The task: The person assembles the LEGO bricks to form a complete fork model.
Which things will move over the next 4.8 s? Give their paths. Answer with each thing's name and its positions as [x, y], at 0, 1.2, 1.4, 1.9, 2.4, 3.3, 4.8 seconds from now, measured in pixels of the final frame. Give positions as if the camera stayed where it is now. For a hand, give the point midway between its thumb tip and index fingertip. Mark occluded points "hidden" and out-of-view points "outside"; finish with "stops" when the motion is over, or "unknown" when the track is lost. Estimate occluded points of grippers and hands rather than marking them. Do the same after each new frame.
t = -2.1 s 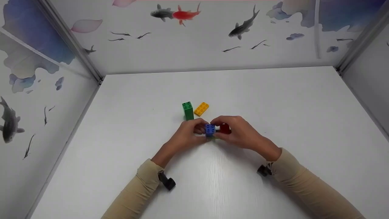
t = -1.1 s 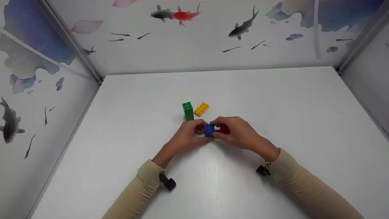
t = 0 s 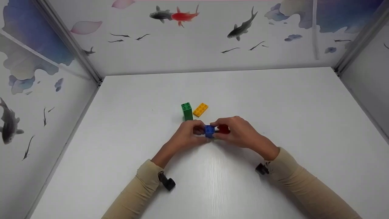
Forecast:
yellow flat plate: [200, 109] [200, 109] [200, 109] [200, 109] [200, 109] [201, 111] [236, 126]
right hand: [215, 133] [215, 133] [214, 132] [215, 127] [217, 115] [207, 113] [242, 129]

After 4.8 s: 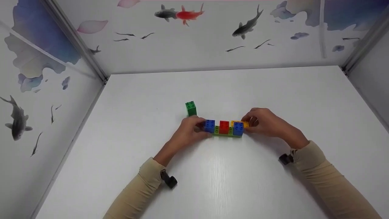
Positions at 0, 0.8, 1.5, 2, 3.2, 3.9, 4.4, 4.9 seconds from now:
blue square brick: [210, 126] [207, 117] [214, 123] [214, 127] stops
lime plate with red and blue bricks: [224, 130] [222, 119] [229, 127] [229, 130] stops
yellow flat plate: [240, 125] [227, 134] stops
left hand: [212, 131] [212, 122] [217, 128] [216, 131] stops
right hand: [246, 128] [235, 133] [246, 128] [246, 131] [246, 134] stops

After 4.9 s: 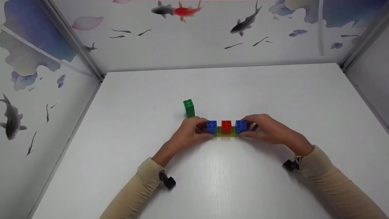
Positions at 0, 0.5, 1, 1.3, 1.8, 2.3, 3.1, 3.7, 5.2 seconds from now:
blue square brick: [211, 127] [212, 127] [212, 127] [212, 127] [212, 127] [212, 127] [210, 123] [211, 112] [208, 114]
lime plate with red and blue bricks: [226, 130] [226, 129] [226, 129] [226, 129] [226, 129] [226, 129] [225, 125] [227, 115] [224, 117]
yellow flat plate: [226, 135] [226, 135] [226, 135] [226, 135] [226, 135] [226, 135] [225, 130] [226, 122] [224, 123]
tall green brick: [189, 108] [189, 108] [189, 108] [189, 108] [189, 108] [189, 109] [196, 111] [211, 124] [222, 131]
left hand: [214, 132] [212, 116] [195, 103] [192, 104] [191, 105] [191, 105] [198, 109] [212, 118] [207, 117]
right hand: [242, 132] [243, 132] [243, 133] [243, 133] [243, 133] [243, 132] [243, 126] [245, 119] [243, 118]

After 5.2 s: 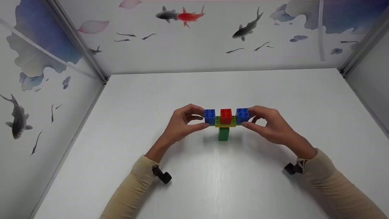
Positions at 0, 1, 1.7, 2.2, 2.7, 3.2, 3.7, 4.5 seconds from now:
blue square brick: [210, 117] [210, 118] [209, 119] [209, 119] [209, 119] [210, 119] [210, 111] [210, 101]
lime plate with red and blue bricks: [226, 119] [226, 121] [225, 121] [225, 121] [225, 122] [225, 122] [226, 114] [223, 105]
yellow flat plate: [226, 125] [225, 128] [225, 128] [225, 128] [225, 128] [225, 128] [226, 123] [223, 112]
tall green brick: [224, 132] [224, 132] [224, 132] [224, 132] [224, 132] [224, 132] [225, 132] [223, 124]
left hand: [209, 119] [209, 121] [209, 122] [209, 123] [209, 123] [208, 121] [208, 113] [209, 103]
right hand: [244, 121] [244, 123] [244, 123] [244, 124] [244, 125] [246, 122] [246, 113] [240, 104]

